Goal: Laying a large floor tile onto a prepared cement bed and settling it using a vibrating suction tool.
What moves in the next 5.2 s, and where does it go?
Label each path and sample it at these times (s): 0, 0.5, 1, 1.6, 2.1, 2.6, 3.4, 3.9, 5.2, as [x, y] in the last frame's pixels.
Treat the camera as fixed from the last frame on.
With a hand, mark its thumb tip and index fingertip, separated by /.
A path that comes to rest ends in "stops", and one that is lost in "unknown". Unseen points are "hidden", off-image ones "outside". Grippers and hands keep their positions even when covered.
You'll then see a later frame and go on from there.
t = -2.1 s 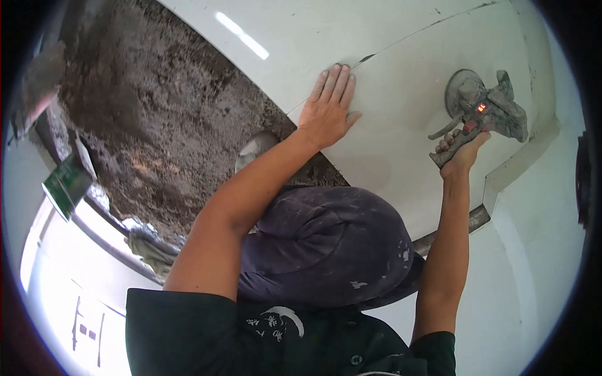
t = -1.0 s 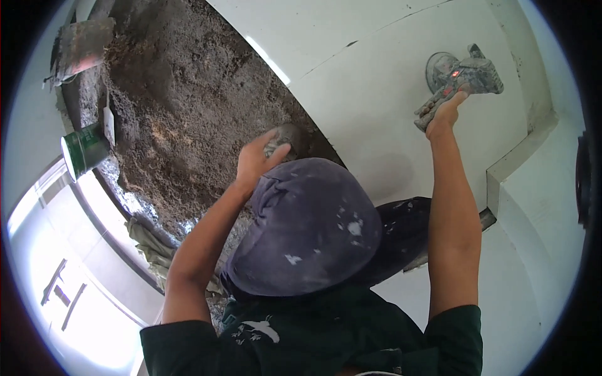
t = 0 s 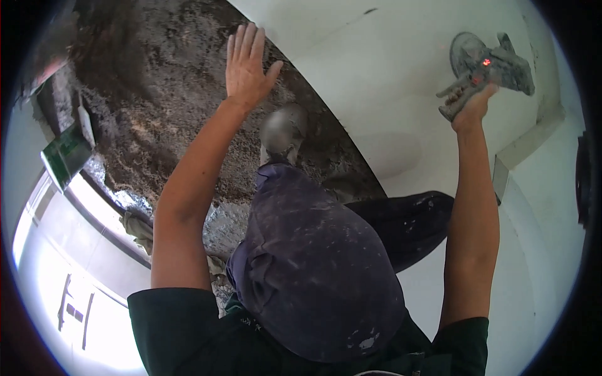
gray vibrating suction tool: [487, 66] [486, 68] [488, 67] [487, 66] [489, 67] [489, 67] [487, 68] [473, 89] [450, 114]
left hand: [280, 63]/[264, 26] [349, 102]/[355, 53] [371, 135]/[380, 90] [356, 85]/[354, 49] [254, 152]/[258, 145] [313, 42]/outside [312, 43]/outside [311, 41]/outside unknown
right hand: [496, 88]/[462, 78] [493, 88]/[463, 81] [495, 89]/[465, 85] [494, 90]/[463, 90] [496, 91]/[465, 90] [496, 91]/[466, 90] [496, 92]/[466, 95] [480, 117]/[451, 121] [457, 142]/[431, 149]

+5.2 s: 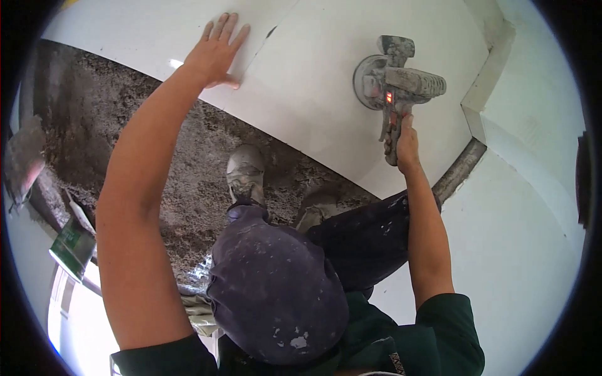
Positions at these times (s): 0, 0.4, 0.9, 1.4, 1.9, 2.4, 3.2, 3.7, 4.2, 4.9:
gray vibrating suction tool: [392, 90] [393, 88] [385, 72] [385, 63] [386, 64] [390, 63] [389, 65] [388, 63] [386, 64] [386, 68]
right hand: [409, 114]/[388, 131] [412, 114]/[390, 131] [398, 98]/[372, 107] [402, 88]/[382, 106] [403, 86]/[378, 99] [406, 84]/[382, 90] [405, 91]/[381, 110] [406, 86]/[382, 105] [405, 87]/[383, 108] [405, 89]/[385, 111]

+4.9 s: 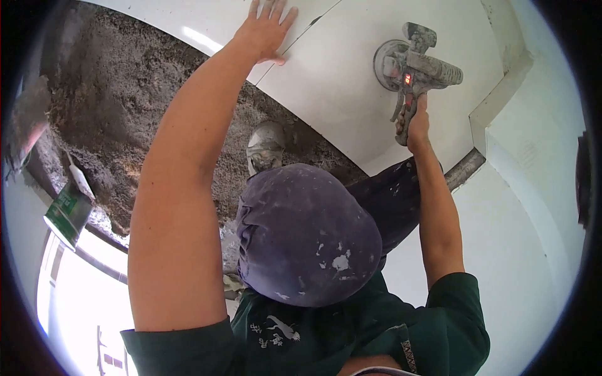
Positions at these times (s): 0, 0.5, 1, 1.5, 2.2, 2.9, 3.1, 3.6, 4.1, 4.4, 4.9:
gray vibrating suction tool: [411, 72] [410, 73] [407, 74] [405, 74] [405, 67] [465, 14] [466, 12] [465, 10] [465, 11] [467, 9] [470, 9]
right hand: [424, 95]/[403, 111] [423, 95]/[401, 110] [419, 95]/[399, 113] [415, 96]/[392, 113] [411, 94]/[386, 107] [474, 27]/[444, 26] [476, 23]/[451, 29] [475, 21]/[449, 30] [476, 21]/[449, 30] [477, 20]/[454, 30] [477, 19]/[454, 26]

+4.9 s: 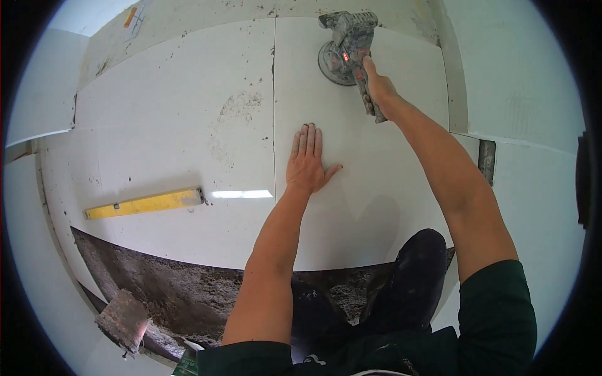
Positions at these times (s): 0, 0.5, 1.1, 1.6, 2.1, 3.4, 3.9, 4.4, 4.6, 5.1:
gray vibrating suction tool: [351, 56] [351, 55] [351, 55] [351, 53] [350, 54] [353, 63] [374, 129] [402, 99] [413, 134] [440, 93]
right hand: [365, 59]/[360, 90] [365, 57]/[366, 87] [366, 59]/[366, 89] [364, 56]/[362, 85] [365, 57]/[363, 86] [369, 68]/[362, 100] [380, 147]/[366, 175] [413, 109]/[400, 135] [417, 151]/[404, 177] [446, 101]/[428, 120]

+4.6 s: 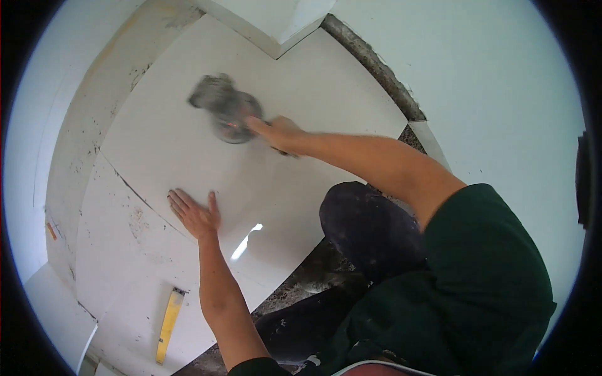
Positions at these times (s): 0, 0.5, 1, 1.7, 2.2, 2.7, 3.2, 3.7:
gray vibrating suction tool: [231, 112] [228, 50] [230, 53] stops
right hand: [247, 120]/[269, 144] [236, 49]/[247, 77] [242, 53]/[256, 78] [244, 51]/[258, 75] [245, 52]/[257, 78] [246, 54]/[260, 82] [245, 53]/[258, 80] [244, 52]/[259, 77]

